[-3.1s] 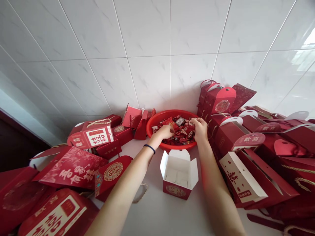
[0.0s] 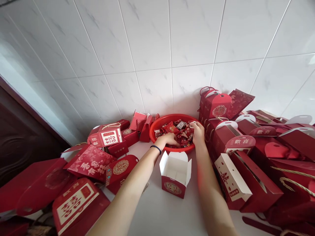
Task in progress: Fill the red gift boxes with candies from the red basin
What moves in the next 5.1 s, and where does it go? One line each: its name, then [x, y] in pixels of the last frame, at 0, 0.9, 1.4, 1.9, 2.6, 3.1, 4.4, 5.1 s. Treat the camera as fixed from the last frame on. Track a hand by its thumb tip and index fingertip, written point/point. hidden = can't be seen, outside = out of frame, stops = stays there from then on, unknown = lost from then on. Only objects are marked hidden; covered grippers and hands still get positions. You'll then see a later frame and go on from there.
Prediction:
handful of red wrapped candies: [193, 126] [190, 126] [184, 126] [185, 124] [195, 123] [194, 123] [180, 156] [169, 182]
left hand: [178, 147]/[176, 146] [177, 133]/[176, 134] [175, 125]/[178, 124] [178, 128]/[181, 132] [185, 134]/[184, 132] [179, 126]/[181, 122] [165, 182]/[168, 157] [165, 173]/[162, 150]
right hand: [190, 123]/[191, 124] [187, 122]/[188, 123] [179, 125]/[181, 124] [182, 123]/[184, 120] [194, 119]/[197, 119] [192, 119]/[196, 119] [170, 156]/[168, 154] [188, 174]/[191, 172]

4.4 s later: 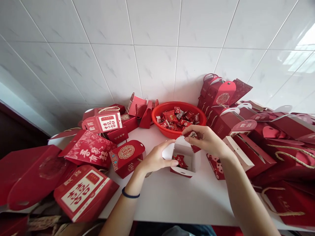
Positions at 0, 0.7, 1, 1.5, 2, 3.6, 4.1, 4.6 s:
small red gift box with gold emblem and rope handles: [127, 158] [127, 158] [127, 158] [127, 158] [127, 158] [127, 158] [127, 158] [133, 154]
handful of red wrapped candies: [193, 138] [183, 161] hidden hidden hidden hidden hidden hidden
left hand: [178, 162]/[176, 140] [179, 154]/[172, 134] [183, 169]/[185, 149] [180, 156]/[176, 135] [182, 155]/[184, 152] [189, 170]/[192, 168] [173, 159]/[178, 158] [139, 157]/[134, 137]
right hand: [186, 138]/[182, 137] [203, 153]/[203, 151] [195, 165]/[189, 157] [194, 157]/[193, 148] [188, 166]/[195, 151] unknown

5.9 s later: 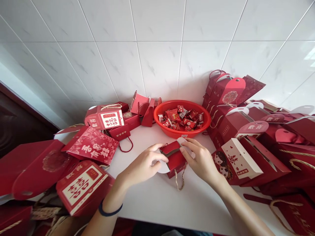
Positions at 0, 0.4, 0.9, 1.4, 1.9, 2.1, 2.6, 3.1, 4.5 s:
small red gift box with gold emblem and rope handles: [173, 159] [174, 157] [179, 157] [178, 153] stops
handful of red candy packets: hidden hidden hidden hidden hidden hidden [189, 106] [196, 117] [198, 119]
left hand: [155, 161]/[168, 161] [159, 162]/[167, 137] [166, 160]/[168, 139] [174, 126]/[175, 118] [189, 123]/[189, 123] [190, 128]/[188, 124] [192, 111]/[189, 111] [194, 108]/[195, 109] [174, 130]/[179, 130]
right hand: [182, 148]/[179, 146] [181, 146]/[181, 153] [186, 164]/[187, 141] [193, 142]/[193, 133] [202, 129]/[200, 128] [202, 131]/[199, 130] [200, 116]/[201, 113] [194, 106]/[193, 110] [197, 110]/[200, 109]

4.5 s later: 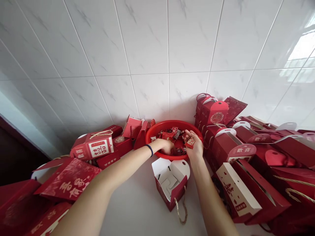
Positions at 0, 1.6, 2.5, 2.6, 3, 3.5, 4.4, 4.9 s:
left hand: [167, 154]/[172, 154] [172, 143]/[174, 142] [165, 142]/[174, 137] [166, 143]/[174, 137] [165, 146]/[168, 143] [166, 134]/[164, 131] [168, 142]/[167, 141] [169, 144]/[168, 142]

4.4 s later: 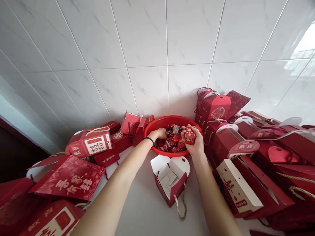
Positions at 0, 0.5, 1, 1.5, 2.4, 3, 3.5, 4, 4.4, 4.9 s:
small red gift box with gold emblem and rope handles: [170, 180] [170, 180] [170, 180] [171, 182] [169, 187] [168, 186] [173, 192] [174, 194] stops
handful of red candy packets: [190, 135] [190, 135] [188, 133] [180, 138] [180, 162] [166, 183] hidden hidden hidden hidden
left hand: [168, 138]/[166, 137] [168, 140]/[167, 138] [170, 131]/[165, 133] [161, 168]/[161, 162] [151, 185]/[157, 170] [152, 187]/[157, 169] [162, 207]/[173, 164] [172, 190]/[178, 176] [170, 192]/[170, 180] [173, 193]/[169, 182]
right hand: [190, 127]/[190, 126] [189, 127]/[189, 126] [188, 125]/[188, 126] [169, 141]/[172, 137] [169, 153]/[170, 154] [176, 171]/[177, 165] [179, 183]/[182, 167] [182, 184]/[177, 179] [184, 178]/[181, 175] [182, 202]/[186, 184]

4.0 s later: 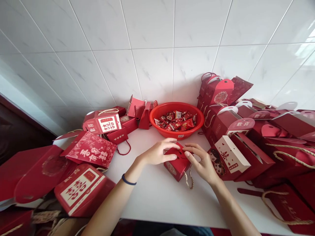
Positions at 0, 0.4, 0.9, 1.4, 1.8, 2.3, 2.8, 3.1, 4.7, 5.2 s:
small red gift box with gold emblem and rope handles: [178, 162] [177, 162] [178, 162] [178, 164] [202, 172] [253, 213] [268, 195] [290, 213] [268, 197] [275, 202]
left hand: [177, 157]/[181, 149] [175, 159]/[175, 152] [177, 159]/[174, 153] [180, 159]/[173, 157] [204, 185]/[206, 152] outside/[238, 208] [219, 230]/[231, 218] [218, 232]/[231, 221] outside/[265, 212] [100, 170]/[99, 158]
right hand: [185, 152]/[181, 150] [187, 149]/[183, 149] [186, 164]/[187, 155] [212, 161]/[209, 148] [197, 172]/[204, 169] [300, 212]/[308, 218] [301, 189]/[311, 192] outside [287, 192]/[297, 194] unknown

